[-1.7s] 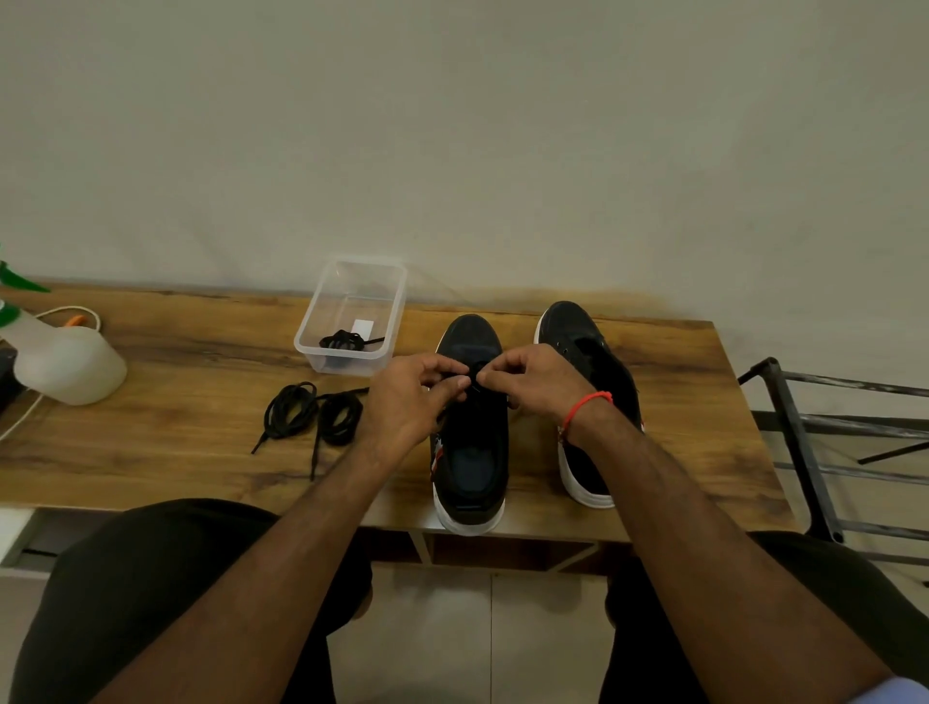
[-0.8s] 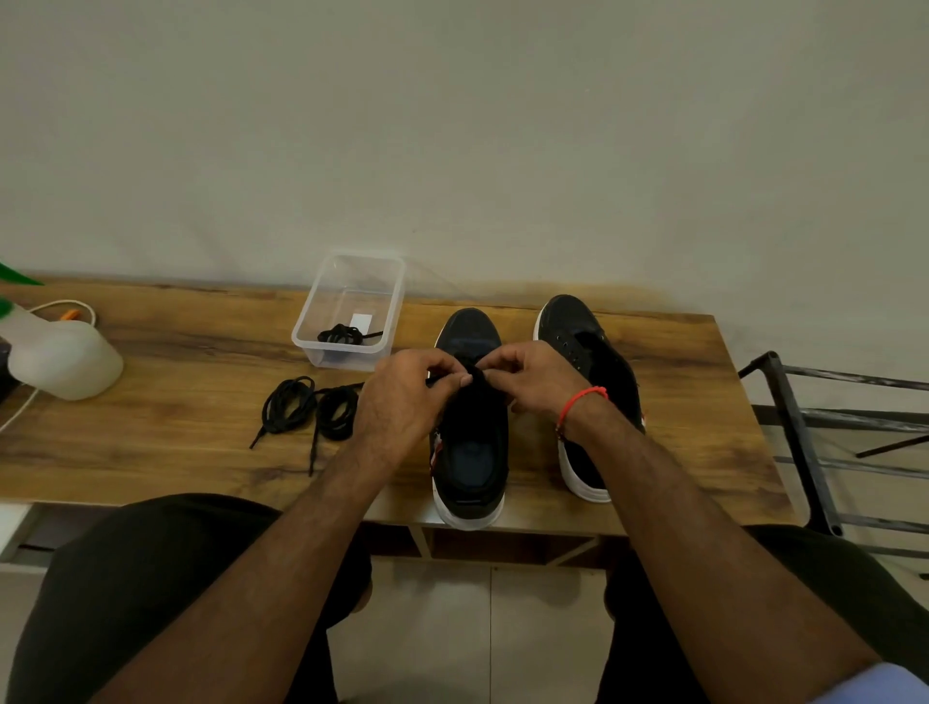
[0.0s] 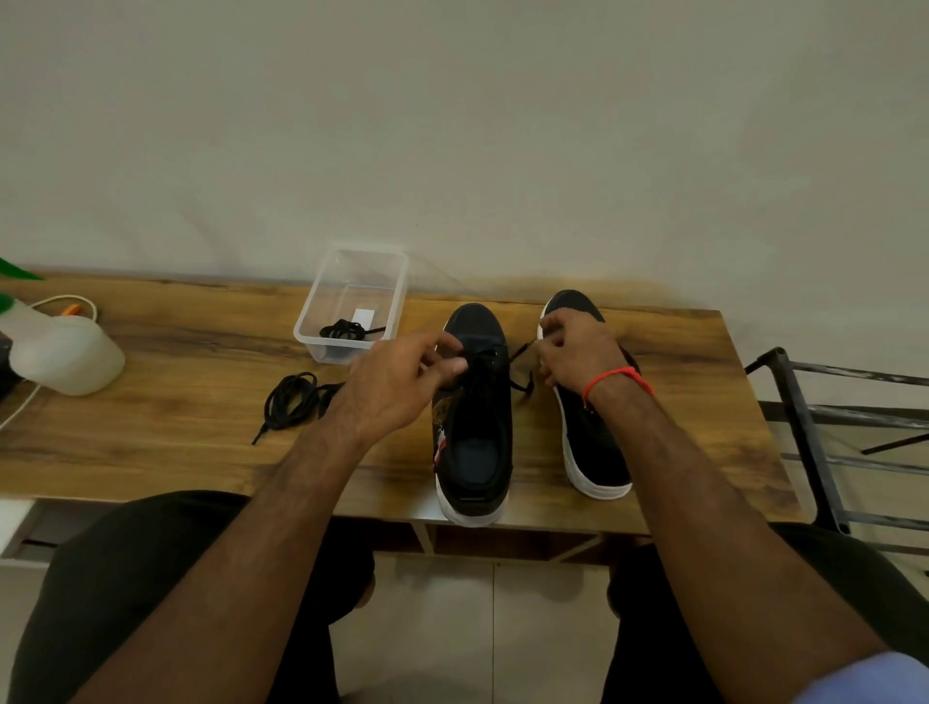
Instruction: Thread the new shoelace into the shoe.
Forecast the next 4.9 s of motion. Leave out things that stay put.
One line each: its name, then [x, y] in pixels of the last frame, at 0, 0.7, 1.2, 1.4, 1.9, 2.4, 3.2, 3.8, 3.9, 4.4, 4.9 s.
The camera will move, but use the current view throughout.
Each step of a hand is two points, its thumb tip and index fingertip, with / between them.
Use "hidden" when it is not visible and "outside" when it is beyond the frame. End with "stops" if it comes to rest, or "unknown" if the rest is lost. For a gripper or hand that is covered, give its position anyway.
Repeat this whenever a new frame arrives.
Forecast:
left hand: [459, 361]/[462, 346] [469, 390]/[481, 354] [449, 357]/[449, 354] [443, 360]/[447, 353] [446, 369]/[455, 352] [448, 365]/[450, 356] [449, 363]/[451, 353] [468, 328]/[473, 324] [489, 346]/[489, 345] [453, 378]/[453, 372] [470, 370]/[474, 357]
right hand: [542, 338]/[539, 324] [501, 376]/[485, 370] [505, 378]/[492, 377] [513, 378]/[497, 380] [488, 374]/[493, 377] [494, 381]/[499, 385] [492, 390]/[505, 396] [493, 394]/[501, 397] [489, 391]/[498, 391] stops

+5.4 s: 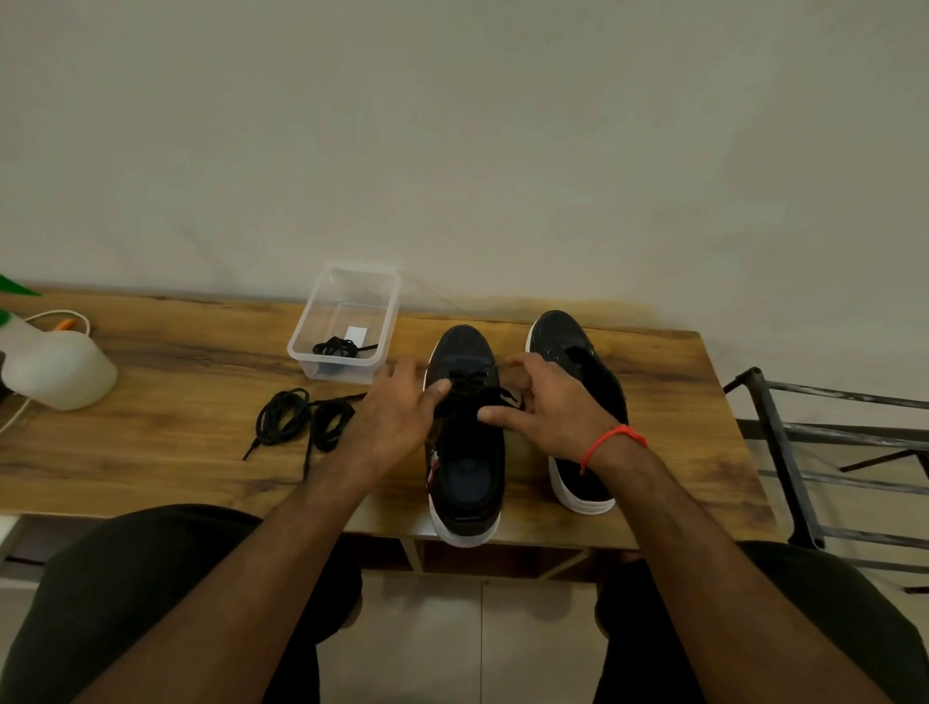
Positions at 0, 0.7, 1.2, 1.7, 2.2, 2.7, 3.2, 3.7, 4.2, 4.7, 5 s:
black sneaker with white sole: [466, 435] [455, 400] [456, 403] [456, 403] [456, 403] [418, 372] [411, 386] stops
black sneaker with white sole: [585, 404] [585, 404] [585, 404] [581, 411] [582, 413] [542, 427] [520, 428] [513, 430] stops
loose black shoelace: [338, 348] [338, 348] [354, 350] [345, 341] [500, 342] [475, 416] hidden hidden hidden hidden hidden
left hand: [445, 375]/[433, 355] [439, 410]/[438, 366] [338, 341]/[356, 331] [342, 327]/[342, 318] [483, 335]/[489, 321] [460, 394]/[476, 385] [508, 429]/[492, 367] [488, 415]/[479, 357] [494, 403]/[490, 358] [497, 395]/[490, 349] [488, 379]/[485, 343]
right hand: [476, 411]/[495, 366] [470, 406]/[486, 355] [506, 369]/[500, 346] [541, 360]/[518, 344] [598, 410]/[594, 344] [564, 436]/[538, 375] [523, 421]/[526, 389] [523, 391]/[529, 381] [527, 394]/[520, 377] [495, 392]/[480, 425] [498, 375]/[482, 392]

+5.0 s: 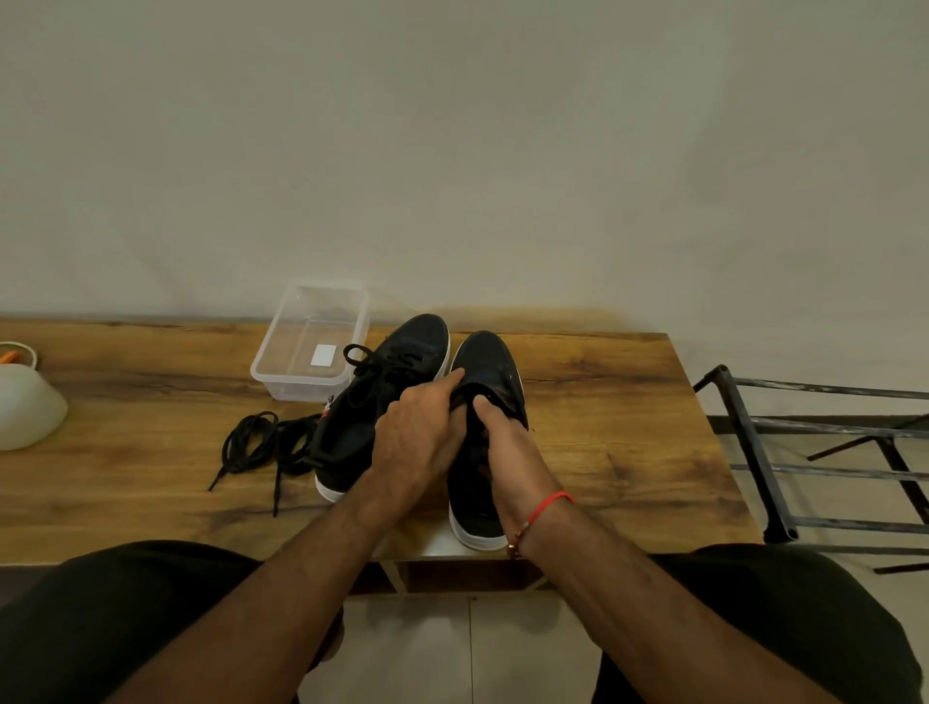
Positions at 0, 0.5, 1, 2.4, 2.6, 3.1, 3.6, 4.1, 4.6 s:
black sneaker with white sole: [483, 440] [487, 435] [486, 444] [486, 462] stops
loose black shoelace: hidden hidden hidden hidden hidden [453, 345] [474, 363] [488, 346] [537, 380]
left hand: [462, 392]/[457, 355] [461, 420]/[462, 360] [455, 434]/[465, 366] [483, 448]/[481, 402] [461, 400]/[482, 395] [437, 340]/[434, 326] [387, 314]/[393, 302] [427, 323]/[430, 304] [427, 325]/[434, 301]
right hand: [470, 388]/[456, 405] [485, 414]/[474, 383] [478, 389]/[476, 402] [525, 469]/[481, 413] [523, 446]/[476, 406] [540, 319]/[528, 314] [633, 304]/[630, 279] [519, 338]/[507, 341] [583, 323]/[594, 261]

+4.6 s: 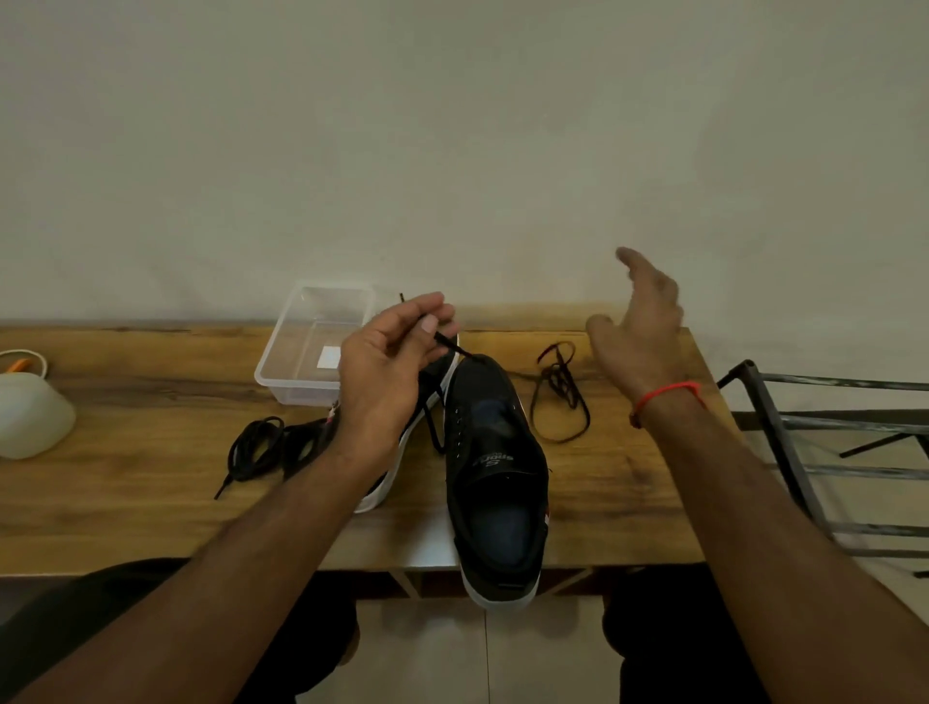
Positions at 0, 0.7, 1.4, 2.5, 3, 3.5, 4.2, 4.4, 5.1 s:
loose black shoelace: [549, 383] [555, 384] [563, 371] [560, 382] [447, 403] [436, 387] [442, 393] [490, 387] [547, 364]
left hand: [430, 326]/[437, 300] [473, 375]/[463, 358] [440, 402]/[449, 426] [448, 396]/[450, 400] [350, 296]/[366, 300] [293, 261]/[320, 262] [418, 327]/[411, 350] [399, 322]/[389, 343] [432, 332]/[413, 335]
right hand: [598, 320]/[609, 254] [561, 283]/[559, 263] [471, 395]/[468, 395] [462, 410]/[444, 384] [471, 403]/[446, 391] [469, 399]/[450, 390] [480, 392]/[462, 384] [517, 364]/[501, 370] [736, 262]/[728, 249]

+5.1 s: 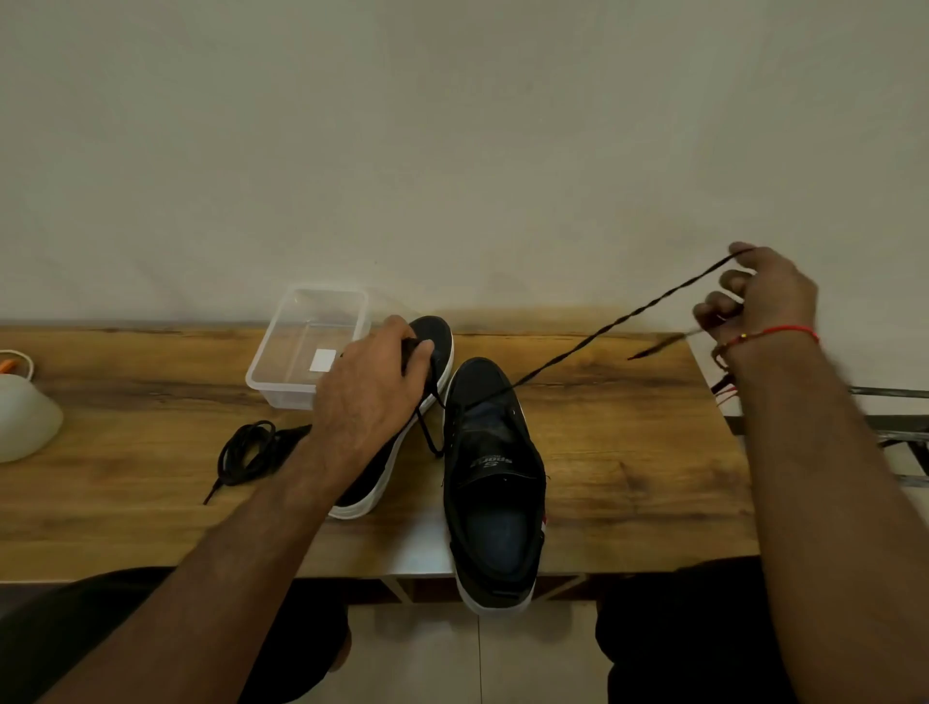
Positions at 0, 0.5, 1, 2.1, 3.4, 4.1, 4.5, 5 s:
loose black shoelace: [544, 369] [521, 363] [546, 362] [465, 342] [505, 373] [531, 390] [527, 414] [541, 396]
left hand: [428, 336]/[408, 339] [472, 359]/[454, 330] [457, 334]/[476, 322] [353, 256]/[357, 245] [508, 394]/[500, 394] [496, 420]/[469, 344] [451, 394]/[454, 384] [480, 417]/[457, 378]
right hand: [734, 268]/[726, 256] [528, 319]/[503, 289] [576, 297]/[576, 285] [512, 338]/[516, 344] [525, 402]/[512, 418] [594, 320]/[585, 331] [528, 413]/[522, 403] [635, 320]/[647, 293]

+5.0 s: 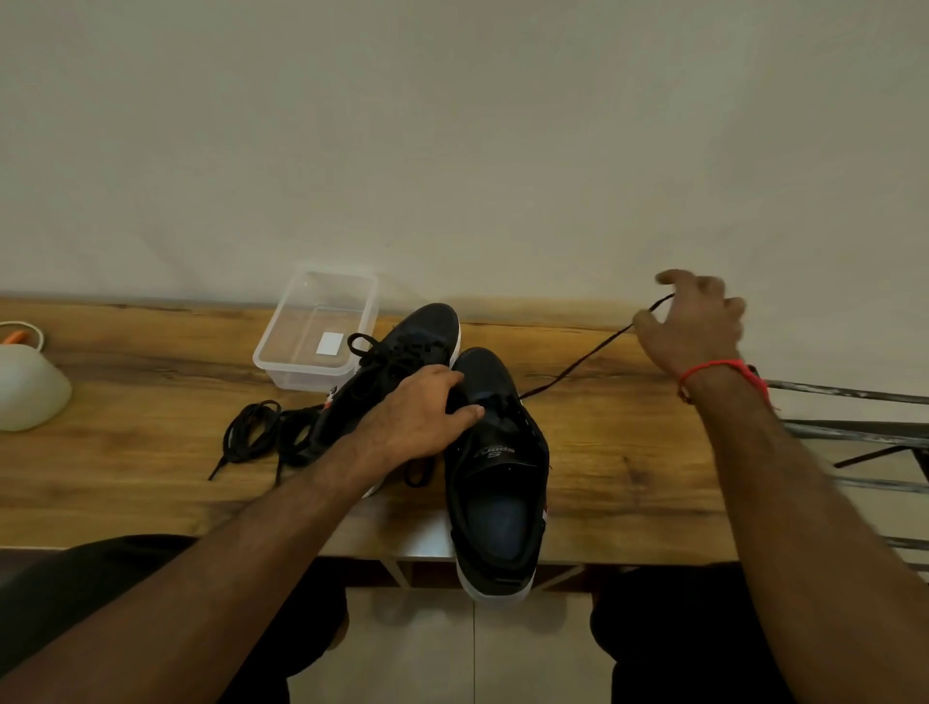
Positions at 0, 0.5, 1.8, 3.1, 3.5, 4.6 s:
loose black shoelace: [544, 388] [528, 398] [486, 396] [522, 396] stops
left hand: [483, 404]/[461, 366] [442, 387]/[441, 387] [479, 393]/[455, 374] [439, 387]/[435, 382] [451, 385]/[443, 382] [442, 290]/[427, 300]
right hand: [643, 314]/[656, 288] [559, 398]/[563, 403] [481, 392]/[487, 387] [536, 396]/[538, 393] [525, 386]/[531, 393] [576, 286]/[609, 319]

